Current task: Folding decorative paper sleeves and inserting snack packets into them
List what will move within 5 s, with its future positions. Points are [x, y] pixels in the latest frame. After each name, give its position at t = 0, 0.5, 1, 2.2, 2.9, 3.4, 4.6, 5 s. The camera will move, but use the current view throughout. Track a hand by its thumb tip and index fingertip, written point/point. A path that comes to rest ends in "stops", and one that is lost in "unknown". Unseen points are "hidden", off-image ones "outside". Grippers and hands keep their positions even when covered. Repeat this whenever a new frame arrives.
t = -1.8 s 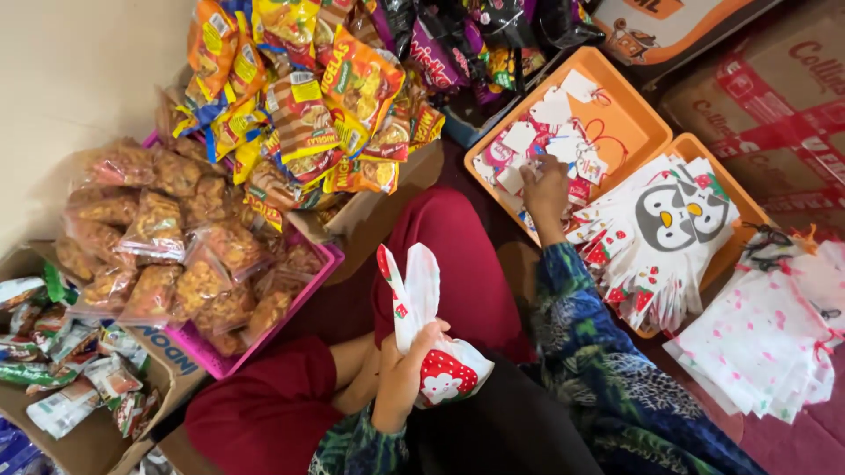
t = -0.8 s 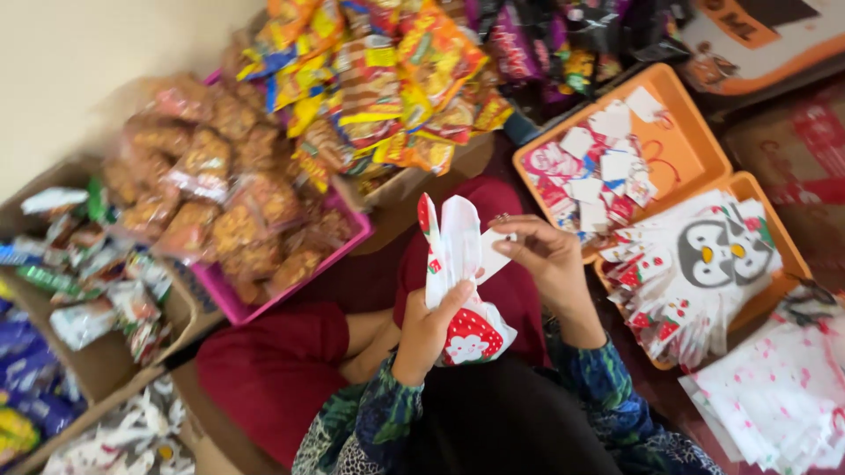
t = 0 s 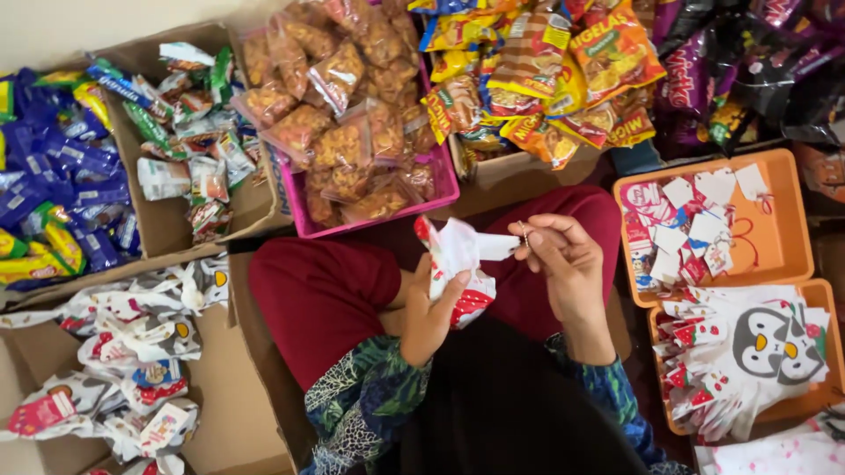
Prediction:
red strawberry-print gift bag: [466, 290] [446, 287] [443, 302] [438, 299] [393, 279] [417, 294] [430, 274] [428, 295]
red and white gift tag: [496, 245] hidden hidden hidden hidden hidden [454, 280] [442, 309]
left hand: [469, 273]/[465, 265] [444, 284]/[437, 259] [438, 287]/[441, 270] [447, 288]/[454, 281] [403, 267]/[407, 263] [430, 292]/[433, 263] [444, 299]/[443, 299] [431, 281]/[437, 285]
right hand: [534, 236]/[535, 219] [462, 277]/[451, 248] [454, 278]/[458, 264] [464, 256]/[447, 257] [441, 276]/[434, 269] [432, 283]/[425, 283] [464, 238]/[461, 220] [423, 288]/[413, 283]

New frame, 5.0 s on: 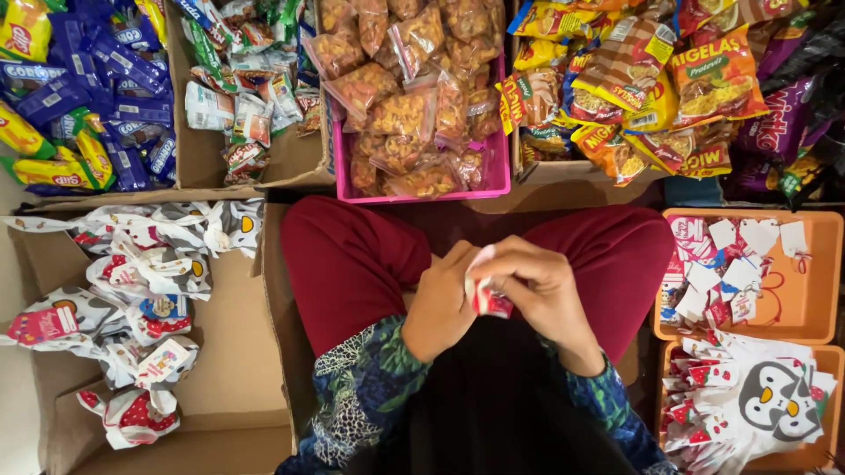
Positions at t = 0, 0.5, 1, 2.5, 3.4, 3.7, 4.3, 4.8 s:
red strawberry-print gift bag: [483, 288] [446, 256] [474, 264] [221, 272] [226, 266] stops
red and white gift tag: [498, 305] [492, 299] [487, 294] [197, 269] [195, 261] stops
penguin-print gift bag: hidden hidden hidden hidden hidden hidden [799, 385] [763, 383]
left hand: [488, 273]/[486, 278] [453, 269]/[463, 279] [461, 298]/[442, 310] [228, 268]/[206, 268] [307, 231]/[285, 206] [402, 220]/[391, 200] [371, 213]/[367, 194] [372, 220]/[364, 200]
right hand: [478, 279]/[470, 272] [477, 275]/[475, 287] [512, 239]/[519, 228] [651, 139]/[657, 134] [651, 181]/[652, 186] [696, 216]/[687, 218] [779, 384]/[808, 392] [723, 368]/[746, 371]

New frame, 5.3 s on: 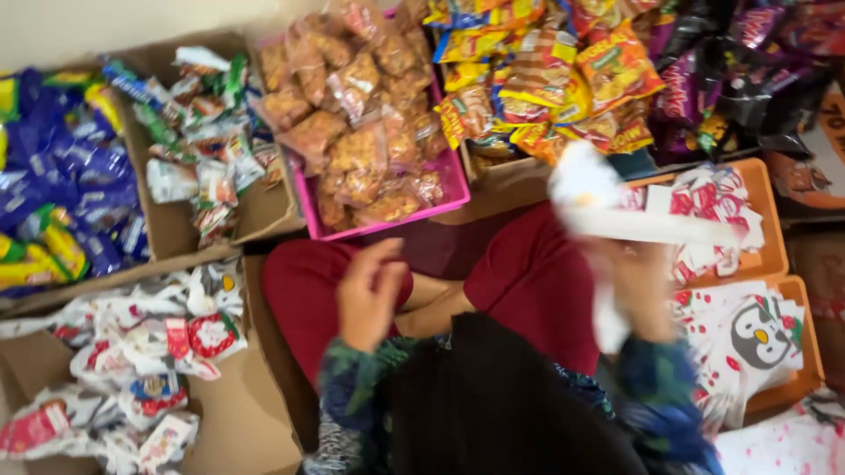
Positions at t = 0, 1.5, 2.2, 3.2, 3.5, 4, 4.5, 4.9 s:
penguin-print gift bag: [590, 191] [366, 216] [358, 237] [386, 266] [394, 266] [399, 266] [392, 258] [366, 267]
left hand: [397, 265]/[394, 241] [354, 258]/[356, 262] [335, 274]/[335, 250] [327, 315]/[325, 308] [364, 279]/[367, 259] [378, 279]/[378, 284] [368, 284]/[376, 275] [358, 296]/[360, 280]
right hand: [589, 241]/[602, 245] [378, 244]/[370, 234] [407, 247]/[390, 241] [426, 215]/[421, 212] [428, 217]/[421, 214] [415, 248]/[422, 233] [388, 271]/[396, 264] [383, 272]/[391, 266]

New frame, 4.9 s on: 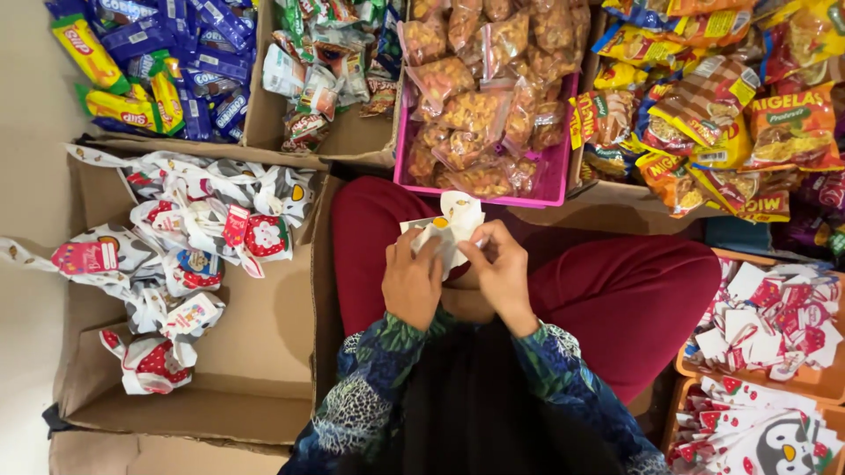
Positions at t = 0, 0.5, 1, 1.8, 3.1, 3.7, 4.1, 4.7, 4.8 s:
penguin-print gift bag: [449, 231] [466, 227] [437, 204] [444, 199] [347, 206] [285, 173] [347, 210] [375, 236] [385, 231]
clear bag of fried snacks: [481, 179] [481, 179] [481, 179] [531, 168] [334, 211] [279, 191] [336, 221] hidden hidden
small white, green and brown snack packet: hidden hidden hidden hidden hidden hidden [377, 95] [376, 240] [371, 237]
left hand: [430, 255]/[438, 242] [443, 248]/[452, 222] [416, 211]/[427, 197] [417, 220]/[425, 186] [338, 242]/[317, 197] [274, 215]/[241, 173] [323, 241]/[304, 197] [373, 268]/[359, 220] [371, 265]/[362, 218]
right hand: [463, 242]/[475, 240] [477, 237]/[474, 233] [470, 197]/[458, 196] [533, 181]/[561, 146] [365, 207]/[336, 205] [306, 144]/[303, 126] [383, 126]/[396, 112] [385, 251]/[388, 249] [374, 247]/[371, 247]

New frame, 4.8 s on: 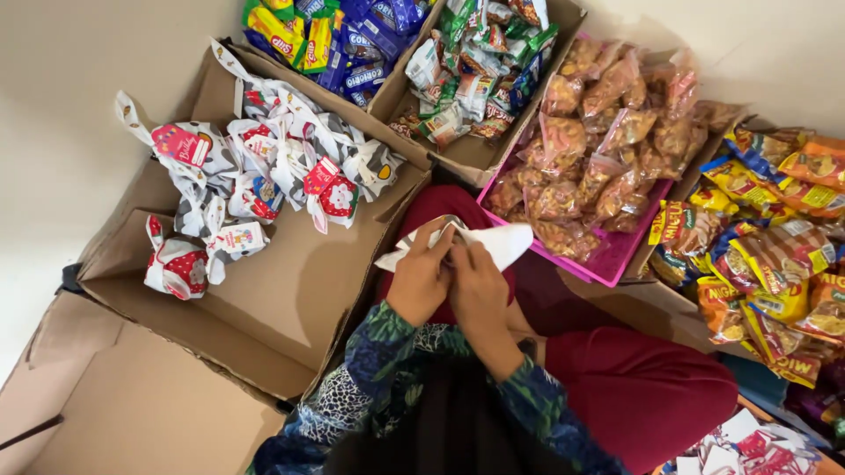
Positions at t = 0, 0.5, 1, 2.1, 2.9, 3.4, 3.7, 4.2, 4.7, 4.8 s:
penguin-print gift bag: [469, 245] [430, 216] [418, 206] [324, 131] [437, 232] [434, 231] [430, 243] [424, 245] [435, 254] [426, 260]
small white, green and brown snack packet: [456, 245] hidden hidden [322, 134] hidden hidden hidden hidden hidden hidden
blue cookie packet: hidden hidden hidden [356, 77] [428, 242] [408, 242] [427, 247] [425, 253] hidden hidden
left hand: [441, 269]/[452, 225] [414, 252]/[433, 211] [417, 241]/[433, 194] [309, 157]/[303, 121] [415, 255]/[430, 219] [412, 244]/[405, 205] [410, 246]/[399, 216] [403, 233]/[396, 206] [432, 280]/[436, 221] [422, 297]/[427, 244]
right hand: [453, 255]/[453, 254] [427, 255]/[422, 249] [423, 223]/[426, 219] [350, 104]/[369, 95] [444, 241]/[436, 237] [428, 259]/[423, 238] [469, 241]/[467, 210] [451, 268]/[456, 235] [431, 289]/[427, 248] [429, 291]/[421, 271]

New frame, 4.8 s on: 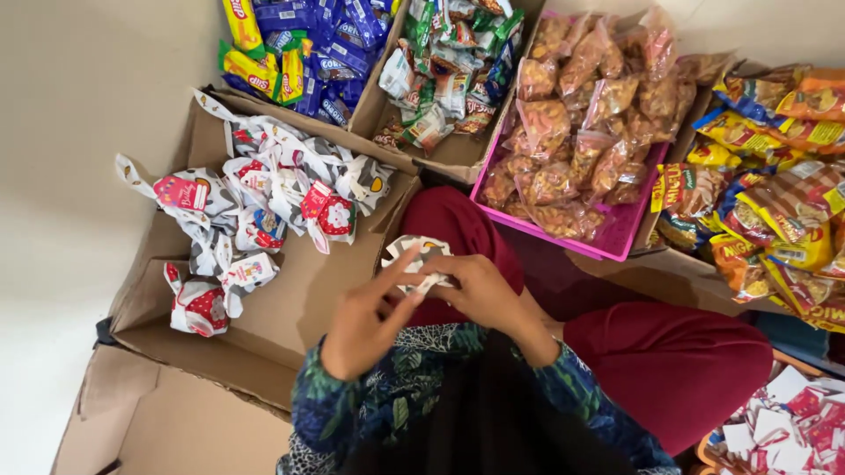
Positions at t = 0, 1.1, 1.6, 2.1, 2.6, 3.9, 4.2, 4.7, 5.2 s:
penguin-print gift bag: [419, 263] [576, 379] [577, 387] [685, 431] [655, 375] [476, 321] [471, 327] [462, 293] [451, 295]
white gift tag with string: hidden hidden [769, 422] outside hidden [493, 290] [486, 276] [477, 254] [466, 265]
left hand: [417, 299]/[413, 248] [583, 336]/[582, 354] [589, 345]/[589, 362] [709, 400]/[700, 419] [675, 365]/[659, 342] [474, 289]/[485, 288] [476, 314]/[478, 293] [460, 298]/[466, 302] [448, 289]/[437, 295]
right hand: [426, 293]/[415, 274] [643, 281]/[635, 281] [761, 426]/[796, 443] outside [696, 366]/[714, 324] [512, 303]/[502, 298] [470, 310]/[466, 305] [486, 287]/[472, 299] [478, 266]/[472, 254]

